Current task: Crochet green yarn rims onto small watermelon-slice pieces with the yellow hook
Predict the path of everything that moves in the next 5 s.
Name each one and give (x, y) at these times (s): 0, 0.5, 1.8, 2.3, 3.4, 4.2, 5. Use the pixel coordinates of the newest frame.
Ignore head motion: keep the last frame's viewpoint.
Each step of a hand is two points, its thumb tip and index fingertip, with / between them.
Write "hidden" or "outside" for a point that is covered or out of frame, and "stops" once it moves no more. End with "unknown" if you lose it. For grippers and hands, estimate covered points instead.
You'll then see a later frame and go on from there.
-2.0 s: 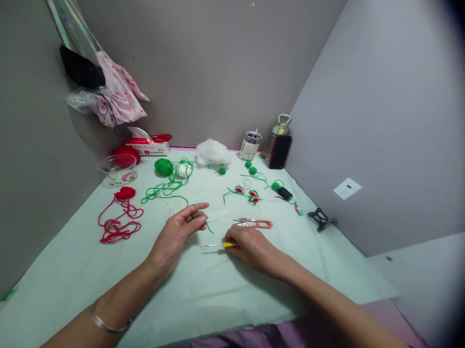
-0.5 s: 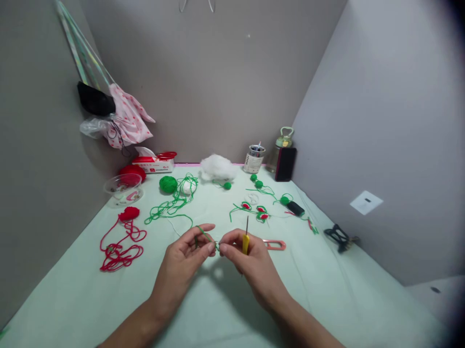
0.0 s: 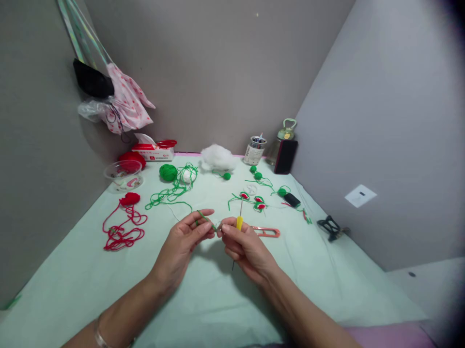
yellow crochet hook: (239, 225) (238, 229) (250, 222) (257, 223) (263, 239) (258, 242) (246, 233)
small ring piece with green crochet stitches: (217, 229) (218, 234) (219, 232) (218, 231) (214, 229) (221, 243) (223, 248)
green working yarn strand: (191, 207) (191, 213) (191, 212) (190, 211) (190, 211) (191, 217) (189, 218)
left hand: (215, 219)/(215, 211) (218, 229)/(218, 215) (219, 231)/(218, 216) (217, 230)/(216, 215) (214, 227)/(211, 210) (223, 244)/(228, 223) (226, 248)/(230, 234)
right hand: (221, 224)/(223, 227) (217, 229)/(224, 231) (262, 208)/(238, 217) (235, 225)/(237, 222) (238, 232)/(228, 230) (230, 242)/(219, 237) (229, 238)/(225, 251)

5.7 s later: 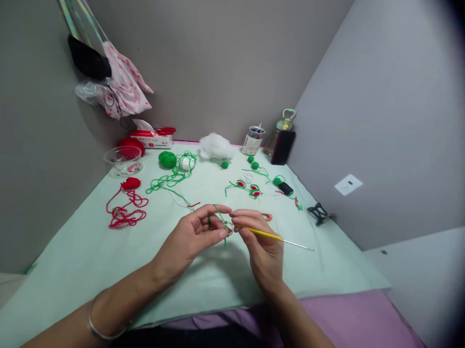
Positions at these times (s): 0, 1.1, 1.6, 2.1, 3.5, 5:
yellow crochet hook: (267, 235) (281, 236) (274, 237) (281, 285) (280, 238) (270, 293)
small ring piece with green crochet stitches: (228, 230) (224, 237) (230, 241) (231, 246) (229, 243) (233, 253)
green working yarn strand: (187, 203) (185, 218) (188, 218) (189, 218) (188, 222) (193, 226)
left hand: (230, 228)/(231, 211) (229, 230)/(231, 221) (234, 236)/(233, 219) (232, 239)/(231, 220) (235, 242)/(236, 221) (236, 244)/(239, 226)
right hand: (241, 226)/(232, 222) (264, 229)/(254, 231) (250, 232)/(241, 231) (245, 258)/(231, 251) (259, 232)/(248, 234) (241, 259)/(231, 248)

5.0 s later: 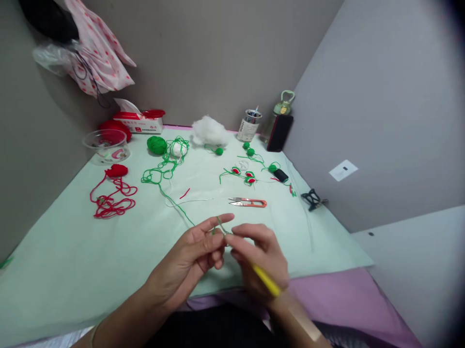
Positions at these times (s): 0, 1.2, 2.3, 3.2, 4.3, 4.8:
yellow crochet hook: (264, 278) (280, 224) (284, 229) (249, 292) (278, 225) (260, 284)
right hand: (234, 245)/(224, 236) (260, 225)/(246, 228) (263, 222)/(254, 223) (229, 250)/(225, 242) (258, 227)/(247, 230) (233, 251)/(223, 239)

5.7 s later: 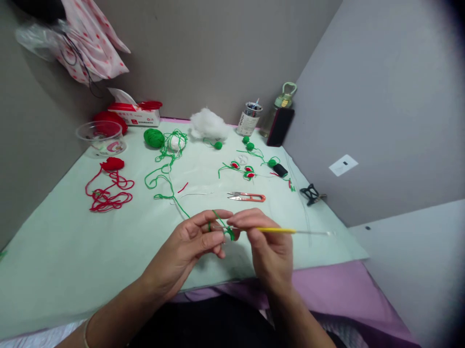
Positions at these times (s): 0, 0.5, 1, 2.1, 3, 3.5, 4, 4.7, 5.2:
yellow crochet hook: (274, 230) (240, 286) (255, 265) (286, 222) (281, 232) (267, 228) (263, 225) (263, 220) (266, 221)
green working yarn strand: (182, 210) (183, 210) (189, 203) (189, 203) (190, 202) (190, 203) (188, 200) stops
left hand: (228, 230)/(231, 215) (226, 224)/(230, 209) (233, 230)/(228, 201) (229, 228)/(225, 225) (228, 227)/(224, 225) (232, 229)/(229, 216) (227, 223)/(225, 210) (228, 220)/(221, 202) (229, 223)/(227, 208)
right hand: (250, 226)/(239, 226) (225, 252)/(212, 249) (231, 235)/(224, 226) (259, 218)/(249, 220) (252, 226)/(241, 225) (238, 224)/(232, 220) (226, 224)/(228, 222) (230, 221)/(235, 221) (230, 224)/(234, 227)

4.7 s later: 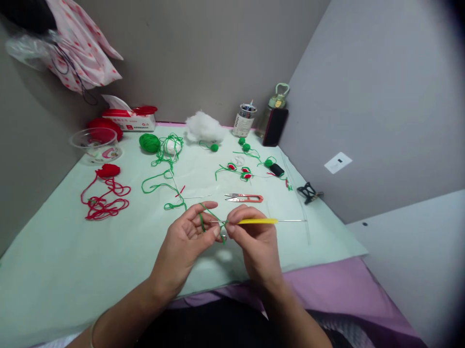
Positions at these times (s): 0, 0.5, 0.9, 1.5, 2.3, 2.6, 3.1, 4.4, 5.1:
yellow crochet hook: (259, 221) (262, 222) (262, 227) (259, 222) (258, 234) (261, 231) (259, 225) (267, 236) (267, 250)
left hand: (224, 223)/(218, 205) (225, 226)/(224, 210) (227, 231)/(228, 212) (222, 225)/(218, 207) (224, 238)/(219, 210) (224, 223)/(215, 206) (222, 229)/(217, 206) (229, 229)/(229, 211) (232, 232)/(230, 213)
right hand: (226, 224)/(231, 224) (226, 227)/(230, 230) (225, 230)/(225, 238) (224, 225)/(231, 228) (222, 236)/(222, 239) (222, 221)/(228, 221) (222, 224)/(222, 219) (228, 227)/(237, 231) (231, 236)/(239, 246)

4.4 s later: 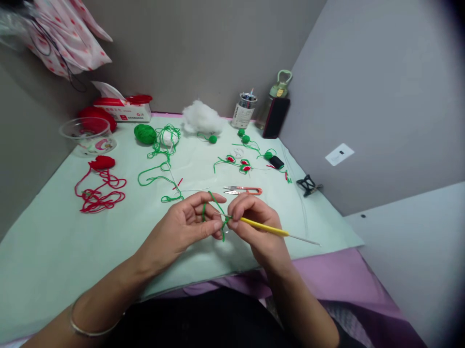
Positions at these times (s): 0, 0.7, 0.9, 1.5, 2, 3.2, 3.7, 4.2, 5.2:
yellow crochet hook: (266, 228) (266, 242) (266, 241) (263, 231) (258, 235) (260, 225) (259, 234) (259, 223) (234, 229)
small ring piece with green crochet stitches: (226, 226) (226, 233) (225, 231) (222, 225) (221, 226) (223, 227) (223, 225) (222, 216) (203, 217)
left hand: (227, 221)/(227, 203) (229, 225)/(228, 205) (226, 224)/(222, 202) (220, 226)/(213, 202) (220, 227)/(217, 200) (227, 220)/(222, 198) (222, 216)/(217, 199) (222, 211)/(219, 195) (206, 207)/(201, 209)
right hand: (226, 220)/(235, 223) (229, 228)/(237, 238) (230, 226)/(241, 235) (235, 222)/(239, 218) (224, 227)/(230, 226) (220, 222)/(231, 221) (228, 224)/(237, 223) (228, 216)/(228, 210) unknown

